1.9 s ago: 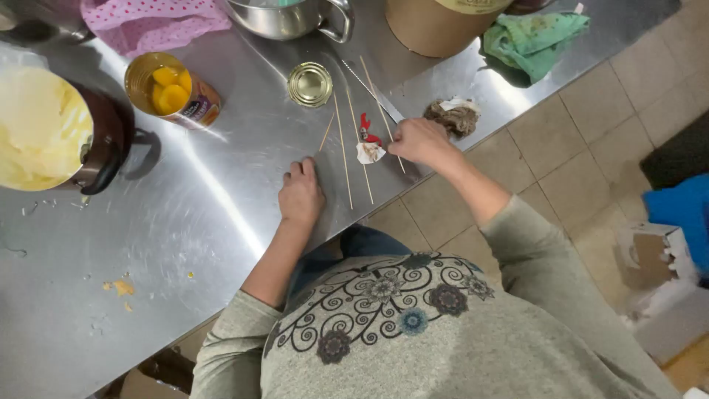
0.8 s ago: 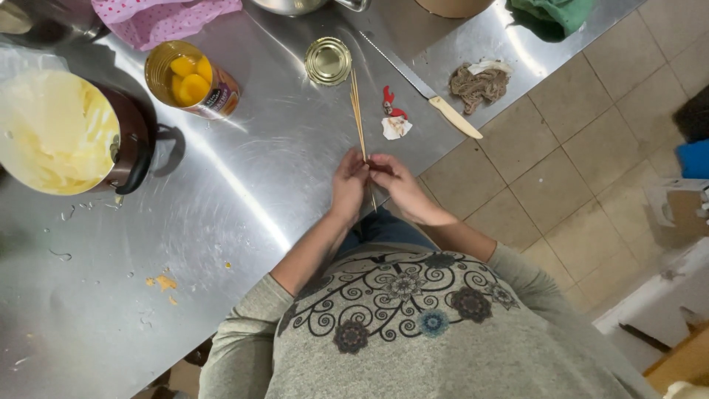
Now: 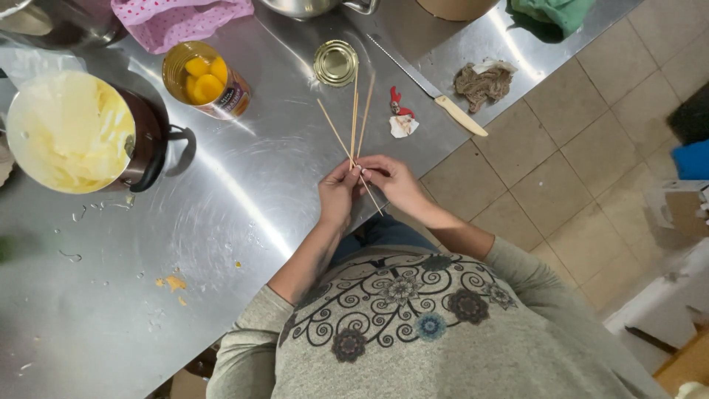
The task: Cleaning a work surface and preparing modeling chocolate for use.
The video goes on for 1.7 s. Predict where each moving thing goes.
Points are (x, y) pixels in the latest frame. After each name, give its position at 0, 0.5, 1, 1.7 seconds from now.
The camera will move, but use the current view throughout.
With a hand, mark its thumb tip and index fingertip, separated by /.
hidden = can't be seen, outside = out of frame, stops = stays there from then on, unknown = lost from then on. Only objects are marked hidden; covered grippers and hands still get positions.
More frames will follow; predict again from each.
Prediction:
bunch of wooden skewers: (354, 139) (376, 116) (483, 150) (601, 194)
left hand: (357, 168)/(360, 159) (361, 168)/(367, 153) (414, 174)/(429, 187) (537, 201)/(539, 219)
right hand: (366, 173)/(359, 162) (381, 156)/(381, 141) (499, 148)/(482, 144) (613, 190)/(595, 184)

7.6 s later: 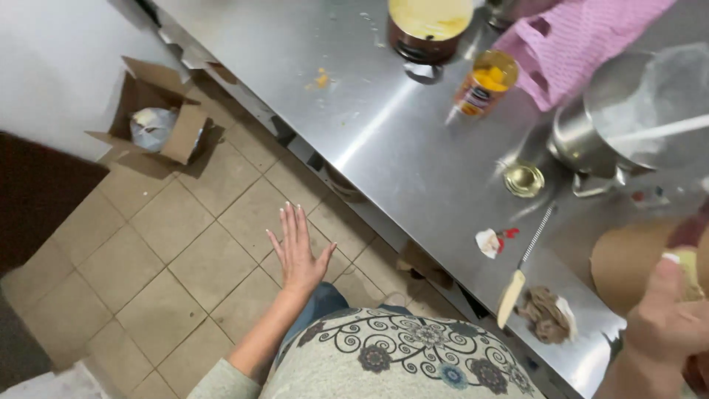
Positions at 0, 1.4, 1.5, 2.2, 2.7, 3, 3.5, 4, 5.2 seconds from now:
left hand: (334, 247)/(296, 209) outside outside outside outside outside outside outside outside

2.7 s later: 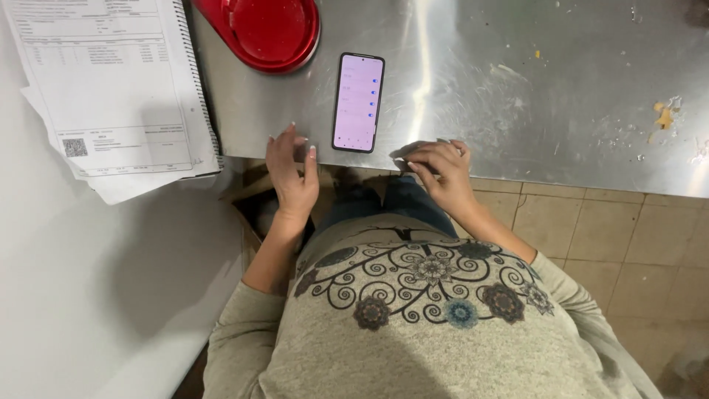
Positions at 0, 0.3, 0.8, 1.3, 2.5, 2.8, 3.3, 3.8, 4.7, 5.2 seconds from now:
black smartphone: (358, 102) (358, 102) (358, 102) (388, 111) stops
left hand: (313, 151)/(294, 127) (327, 140)/(313, 117) (351, 140)/(341, 113) (355, 141)/(342, 111) (358, 142)/(346, 113) (358, 146)/(351, 118) (359, 138)/(347, 109) stops
right hand: (413, 167)/(412, 162) (408, 167)/(399, 158) (396, 165)/(408, 152) (397, 130)/(412, 114) (374, 132)/(394, 113) (375, 132)/(397, 112) (377, 133)/(398, 114) (376, 134)/(396, 114) (375, 136)/(394, 116) (367, 138)/(387, 116)

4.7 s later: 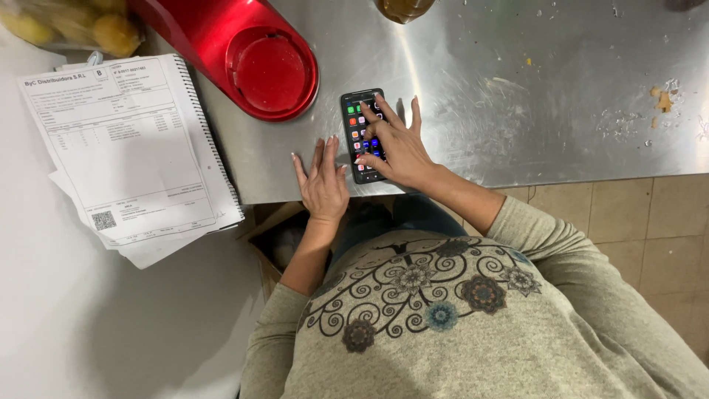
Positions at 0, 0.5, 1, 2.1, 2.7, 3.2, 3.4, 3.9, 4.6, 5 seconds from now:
left hand: (344, 164)/(330, 139) (343, 164)/(331, 139) (344, 163)/(329, 139) (345, 166)/(333, 142) (348, 167)/(332, 143) (349, 168)/(333, 144) (347, 169)/(332, 145) (341, 190)/(327, 165) (350, 196)/(325, 168) (350, 194)/(325, 167)
right hand: (357, 162)/(373, 140) (349, 165)/(366, 140) (366, 167)/(382, 145) (363, 156)/(382, 136) (362, 160)/(367, 126) (361, 163)/(374, 128) (372, 167)/(386, 142) (390, 198)/(400, 175) (386, 205)/(392, 185) (386, 205)/(392, 185)

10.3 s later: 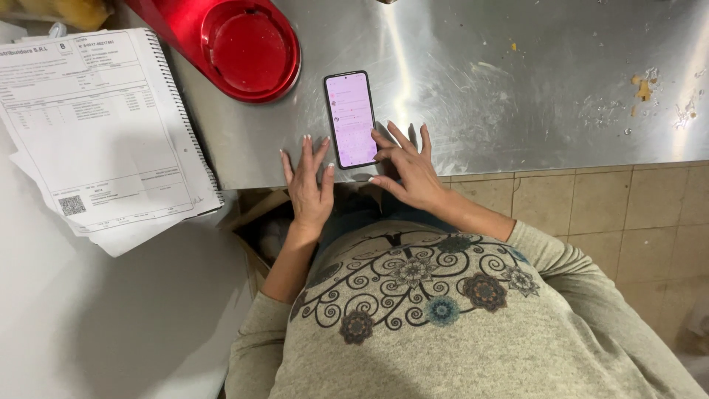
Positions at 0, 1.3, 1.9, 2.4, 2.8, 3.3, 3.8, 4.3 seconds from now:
left hand: (331, 165)/(306, 137) (322, 140)/(298, 115) (318, 139)/(300, 117) stops

